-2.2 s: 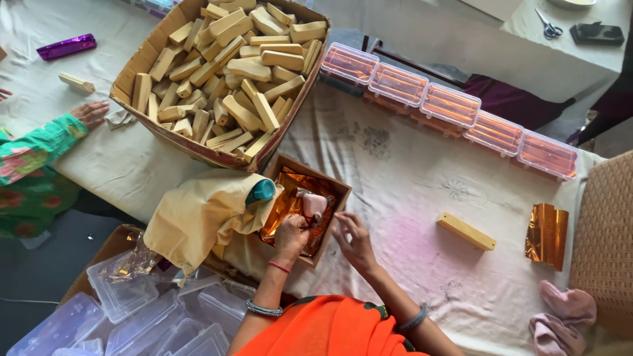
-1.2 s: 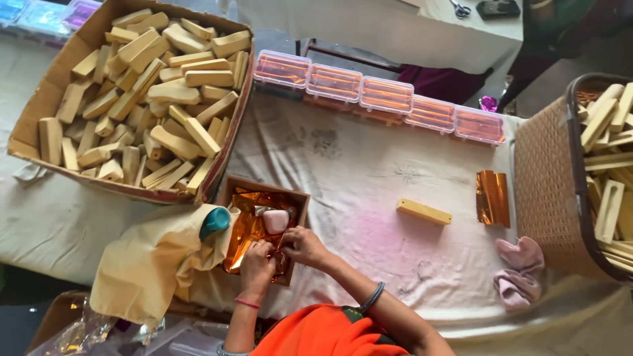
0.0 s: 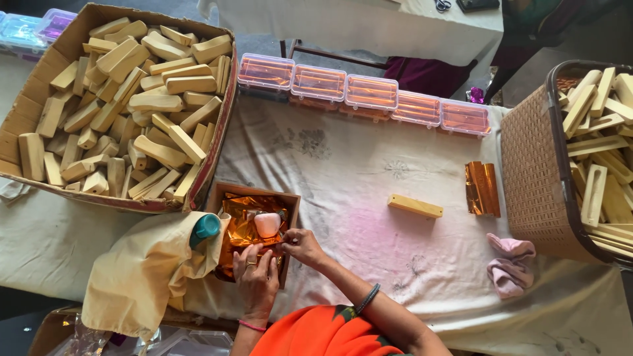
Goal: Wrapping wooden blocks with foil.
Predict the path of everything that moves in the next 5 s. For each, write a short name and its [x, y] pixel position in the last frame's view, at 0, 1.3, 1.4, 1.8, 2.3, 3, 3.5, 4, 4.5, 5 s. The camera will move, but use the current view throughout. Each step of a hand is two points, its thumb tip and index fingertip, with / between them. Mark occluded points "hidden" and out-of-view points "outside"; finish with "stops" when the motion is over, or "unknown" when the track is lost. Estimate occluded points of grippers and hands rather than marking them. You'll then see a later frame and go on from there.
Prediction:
orange and silver foil sheet: hidden [251, 240] [255, 243] [254, 240] [256, 239] [250, 242] [249, 241] [261, 238] [264, 247] [265, 260]
left hand: [275, 260]/[270, 252] [278, 260]/[268, 251] [278, 258]/[267, 249] [282, 260]/[276, 253] [283, 261]/[275, 263] [280, 262]/[271, 254] [282, 266]/[272, 251] [278, 259]/[271, 253] [253, 247]/[250, 243] [271, 230]/[260, 215]
right hand: [281, 246]/[281, 245] [284, 236]/[282, 236] [285, 236]/[282, 234] [275, 249]/[275, 242] [277, 243]/[281, 241] [266, 258]/[268, 238] [267, 247]/[272, 240] [282, 239]/[279, 235] [285, 249]/[284, 244] [282, 263]/[286, 261]

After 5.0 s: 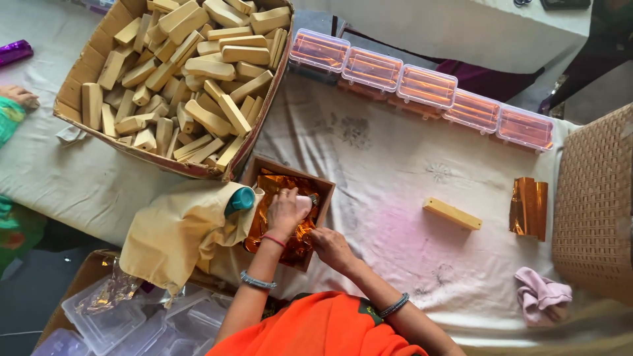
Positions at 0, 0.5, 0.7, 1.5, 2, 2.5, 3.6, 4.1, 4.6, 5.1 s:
orange and silver foil sheet: [295, 235] [299, 226] [301, 227] [338, 229] [377, 229] [397, 263] [419, 250] [414, 245] [411, 246] [411, 250]
pale pink soap-like block: [302, 205] [291, 191] [280, 197] [295, 210] [304, 219] [308, 225] stops
left hand: [304, 208]/[295, 191] [306, 193]/[289, 188] [291, 198]/[277, 191] [310, 224]/[293, 203] [349, 221]/[347, 208] [424, 265]/[428, 228] [416, 232]/[416, 232] [408, 226]/[409, 225] [407, 226]/[407, 228] [404, 223]/[405, 226]
right hand: [310, 241]/[314, 240] [313, 237]/[312, 234] [315, 231]/[311, 231] [377, 224]/[375, 221] [411, 239]/[408, 236] [434, 251]/[428, 249] [442, 257]/[432, 250] [428, 265]/[426, 258] [423, 264]/[417, 255] [426, 258]/[421, 252]

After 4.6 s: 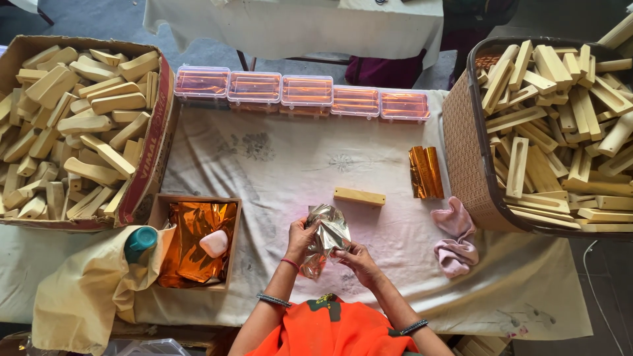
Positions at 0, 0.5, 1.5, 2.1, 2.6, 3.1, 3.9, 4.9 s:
orange and silver foil sheet: [326, 237] [329, 241] [325, 230] [328, 231] [327, 235] [328, 232] [320, 227] [329, 225]
left hand: [320, 219]/[322, 221] [317, 217]/[320, 220] [306, 214]/[305, 215] [324, 226]/[331, 218] [332, 237]/[333, 219] [337, 239]/[333, 216] [340, 245]/[335, 216] [342, 252]/[336, 217]
right hand: [338, 251]/[333, 244] [343, 244]/[340, 241] [339, 238]/[337, 239] [342, 235]/[340, 240] [332, 255]/[335, 259] [336, 262]/[338, 269] [336, 225]/[336, 211] [372, 203]/[372, 194]

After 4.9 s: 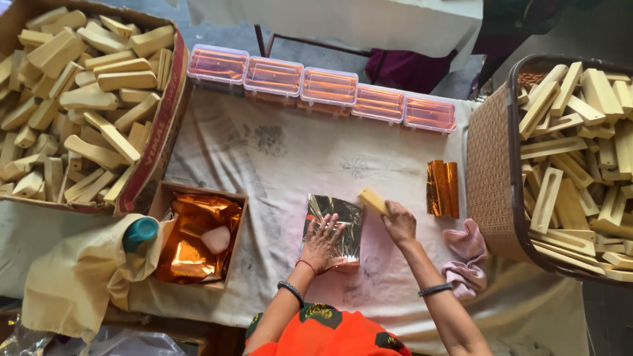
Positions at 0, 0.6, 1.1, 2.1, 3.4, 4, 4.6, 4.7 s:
orange and silver foil sheet: [334, 231] [332, 241] [329, 245] [331, 245] [326, 242] stops
slotted wooden block: [378, 204] [333, 213] [332, 216] [330, 225] [328, 223] [330, 220] [330, 226] [330, 226]
left hand: [345, 262]/[343, 224] [346, 262]/[341, 225] [337, 266]/[336, 243] [337, 267]/[338, 244] [336, 274]/[343, 246] [341, 284]/[351, 260] [339, 290]/[350, 262] [339, 290]/[349, 262]
right hand: [381, 214]/[383, 205] [343, 219]/[340, 207] [341, 223]/[339, 209] [335, 234]/[332, 217] [337, 231]/[330, 216] [333, 230]/[337, 211] [342, 215]/[346, 202] [342, 216]/[346, 206]

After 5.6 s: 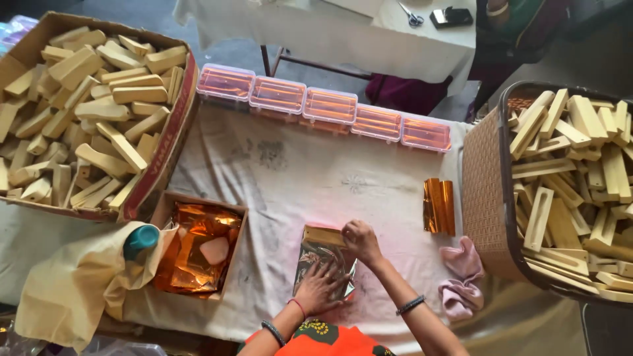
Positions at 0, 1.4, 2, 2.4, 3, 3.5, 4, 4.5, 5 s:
left hand: [342, 304]/[348, 274] [340, 300]/[346, 270] [342, 298]/[343, 270] [336, 299]/[332, 281] [340, 303]/[348, 275] [340, 301]/[346, 275] [338, 301]/[344, 273] [341, 300]/[345, 273] [339, 307]/[346, 278]
right hand: [343, 234]/[345, 231] [342, 227]/[341, 226] [332, 256]/[335, 244] [333, 256]/[336, 239] [339, 257]/[337, 241] [335, 252]/[332, 238] [335, 251]/[333, 240] [336, 251]/[332, 240] [336, 260]/[335, 246]

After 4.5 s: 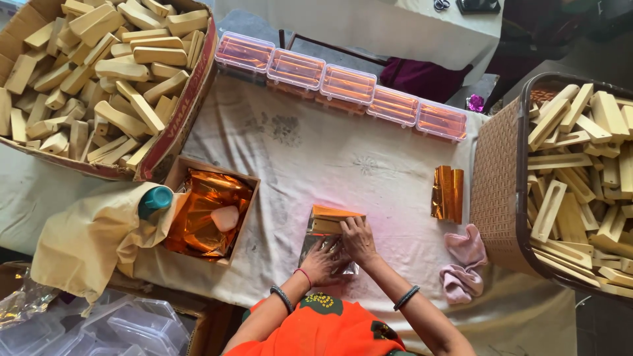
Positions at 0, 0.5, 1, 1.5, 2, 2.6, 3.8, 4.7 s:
left hand: [345, 281]/[351, 256] [342, 287]/[351, 261] [342, 285]/[354, 258] [342, 282]/[354, 255] [342, 284]/[354, 256] [347, 277]/[347, 251] [332, 220]/[331, 206] [331, 216]/[327, 201]
right hand: [345, 233]/[342, 222] [344, 242]/[345, 228] [343, 225]/[344, 213] [339, 224]/[339, 207] [342, 230]/[340, 209] [341, 224]/[339, 208] [358, 208]/[365, 194] [357, 220]/[355, 214]

